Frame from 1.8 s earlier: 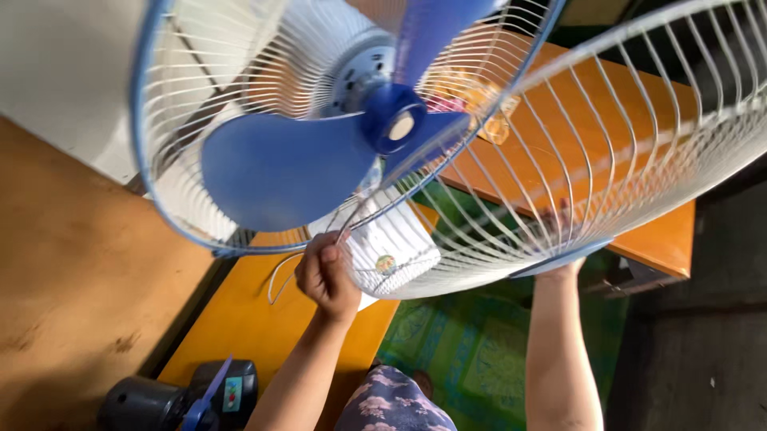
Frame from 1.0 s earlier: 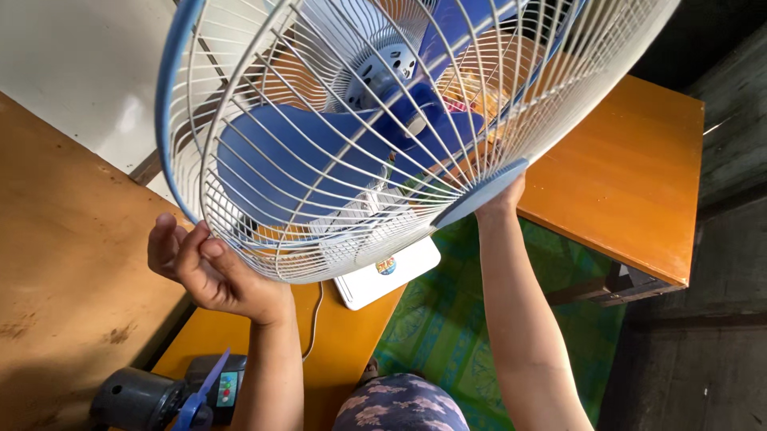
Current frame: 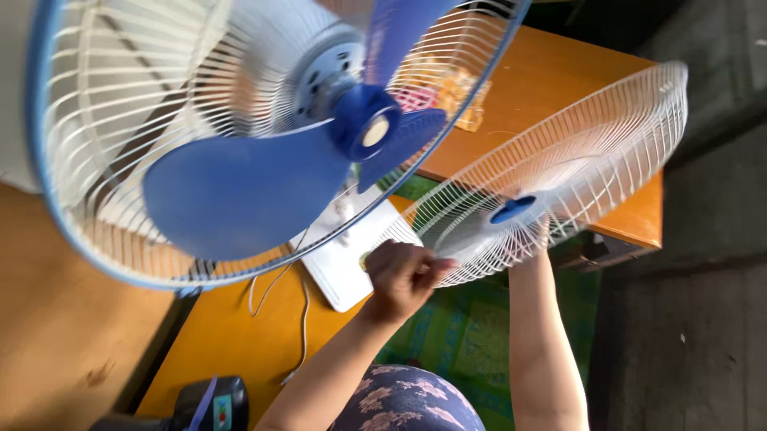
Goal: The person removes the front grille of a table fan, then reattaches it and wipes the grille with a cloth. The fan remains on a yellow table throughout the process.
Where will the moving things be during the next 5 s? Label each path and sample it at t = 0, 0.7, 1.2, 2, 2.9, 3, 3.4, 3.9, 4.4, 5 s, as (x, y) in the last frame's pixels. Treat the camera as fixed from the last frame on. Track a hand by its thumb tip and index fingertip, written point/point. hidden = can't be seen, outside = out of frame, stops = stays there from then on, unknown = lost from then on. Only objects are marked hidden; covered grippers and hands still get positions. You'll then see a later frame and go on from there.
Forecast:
white wire front fan grille with blue center cap: (527, 198) (579, 158) (536, 130) (542, 135) (542, 135) (542, 135) (542, 135) (542, 135) (537, 143) (563, 144)
white table fan with blue blades: (354, 132) (354, 132) (354, 132) (354, 132) (351, 125) (355, 119) (366, 116) (358, 118) (364, 107) (425, 93)
left hand: (456, 266)/(433, 268) (565, 233)/(531, 230) (516, 225)/(500, 216) (375, 225)/(354, 208) (357, 195)/(342, 185) (356, 194)/(340, 182) (356, 190)/(338, 175) (362, 187)/(343, 162) (372, 201)/(348, 177) (425, 228)/(421, 205)
right hand: (547, 189)/(513, 183) (582, 193)/(547, 181) (543, 213)/(515, 200) (428, 166)/(430, 147) (349, 189)/(354, 169) (349, 188)/(354, 168) (352, 179)/(359, 160) (357, 177)/(364, 159) (460, 199)/(479, 172) (557, 181)/(558, 173)

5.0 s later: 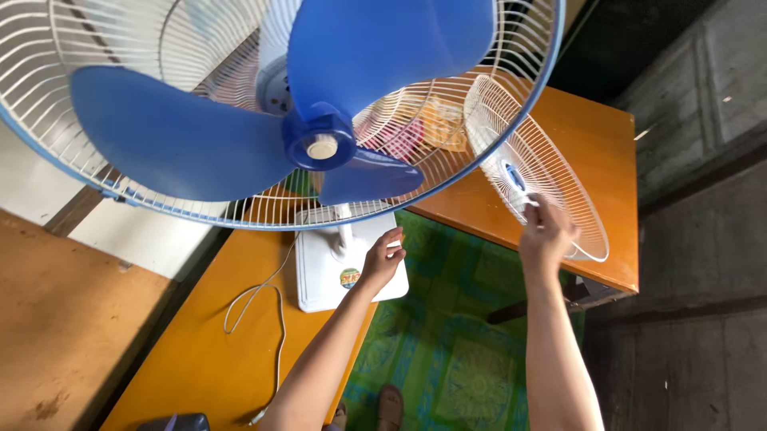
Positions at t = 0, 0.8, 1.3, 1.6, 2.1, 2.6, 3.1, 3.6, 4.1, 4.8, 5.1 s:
white wire front fan grille with blue center cap: (530, 174) (624, 291) (602, 251) (526, 199) (461, 171) (426, 162) (378, 151) (376, 149) (388, 152) (412, 149) (400, 133)
left hand: (403, 251)/(400, 228) (446, 232)/(443, 218) (413, 217)/(427, 206) (327, 213)/(341, 204) (258, 221)/(277, 211) (221, 241)/(226, 220) (185, 251)/(195, 232) (186, 250)/(197, 226) (195, 244)/(200, 248) (208, 256)/(220, 230) (303, 268)/(281, 231)
right hand: (529, 207)/(530, 199) outside (713, 365)/(703, 349) (621, 274)/(609, 254) (581, 220)/(574, 205) (565, 195)/(552, 174) (550, 177)/(530, 159) (547, 172)/(526, 153) (517, 198)/(483, 179) (471, 197)/(451, 179) (473, 195)/(447, 171)

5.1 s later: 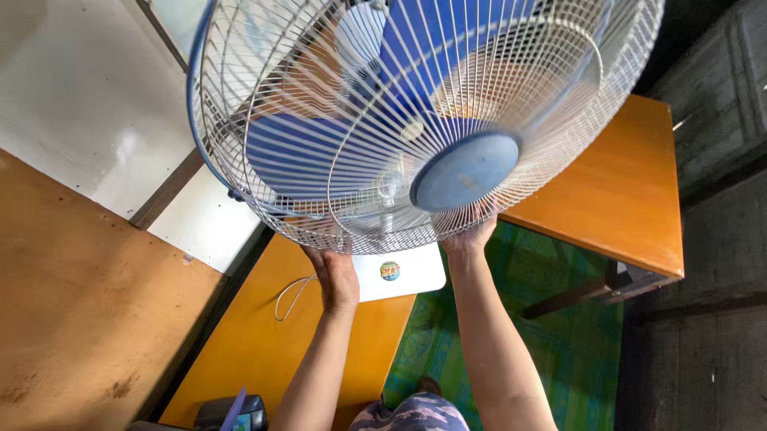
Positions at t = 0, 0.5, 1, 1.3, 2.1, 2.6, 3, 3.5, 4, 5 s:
white wire front fan grille with blue center cap: (434, 120) (446, 119) (431, 118) (426, 115) (405, 114) (421, 113) (428, 115) (429, 116) (411, 110) (415, 105)
right hand: (494, 192)/(469, 168) (521, 199)/(487, 167) (511, 196)/(491, 174) (506, 194)/(489, 177) (504, 188)/(485, 168) (505, 190)/(488, 168) (502, 186)/(482, 165) (502, 182)/(483, 163) stops

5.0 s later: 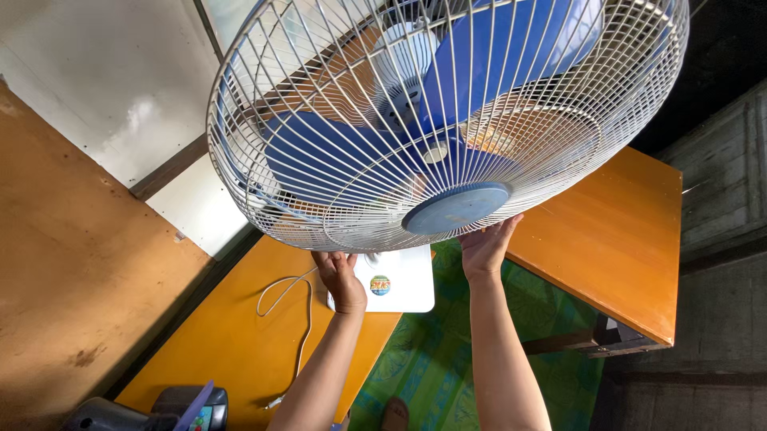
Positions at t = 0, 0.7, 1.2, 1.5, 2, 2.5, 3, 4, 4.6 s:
white wire front fan grille with blue center cap: (446, 132) (460, 131) (489, 163) (492, 311) (470, 132) (472, 130) (429, 144) (422, 134) (429, 141)
left hand: (333, 255)/(320, 232) (333, 250)/(319, 224) (356, 241)/(332, 223) (312, 293)/(284, 245) (307, 210)/(262, 168) (303, 214)/(252, 172) (284, 242)/(245, 211) (294, 233)/(243, 215) (298, 233)/(247, 207)
right hand: (522, 219)/(500, 197) (525, 219)/(498, 193) (535, 226)/(505, 198) (562, 233)/(539, 200) (605, 220)/(592, 195) (610, 233)/(596, 182) (554, 229)/(537, 200) (570, 215)/(555, 199) (571, 214)/(554, 191)

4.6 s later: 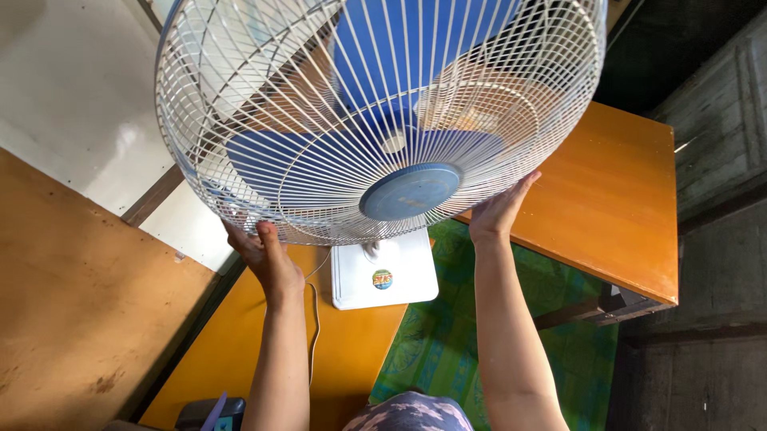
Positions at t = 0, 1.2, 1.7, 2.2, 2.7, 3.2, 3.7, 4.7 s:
white wire front fan grille with blue center cap: (386, 126) (402, 127) (421, 120) (417, 122) (420, 122) (418, 124) (410, 141) (379, 159)
left hand: (264, 230)/(221, 213) (257, 221)/(227, 200) (232, 209)/(237, 189) (219, 201)/(224, 184) (228, 198)/(235, 181) (218, 202)/(228, 169) (230, 194)/(242, 175) (206, 203)/(226, 179)
right hand: (539, 179)/(525, 159) (537, 192)/(542, 177) (547, 195)/(545, 170) (556, 197)/(549, 165) (568, 196)/(557, 155) (576, 189)/(557, 143) (565, 196)/(537, 142) (533, 185)/(483, 138)

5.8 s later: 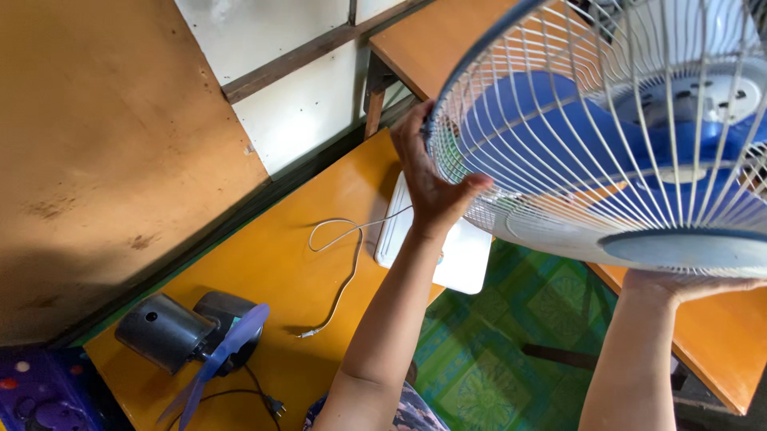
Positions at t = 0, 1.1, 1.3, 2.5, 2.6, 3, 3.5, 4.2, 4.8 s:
white wire front fan grille with blue center cap: (653, 162) (638, 164) (634, 164) (582, 144) (580, 141) (571, 135) (550, 122) (554, 101) (663, 113)
left hand: (488, 178)/(430, 109) (419, 190)/(417, 159) (418, 191)/(415, 153) (469, 198)/(477, 182) (470, 201)/(483, 183) (485, 205)/(496, 188) (509, 236)/(523, 237) outside outside
right hand: outside/(748, 184) (742, 296)/(747, 250) (742, 294)/(736, 246) (697, 284)/(687, 255) (696, 282)/(683, 249) (689, 278)/(676, 259) (682, 274)/(662, 244) (678, 267)/(661, 234) (678, 262)/(669, 231)

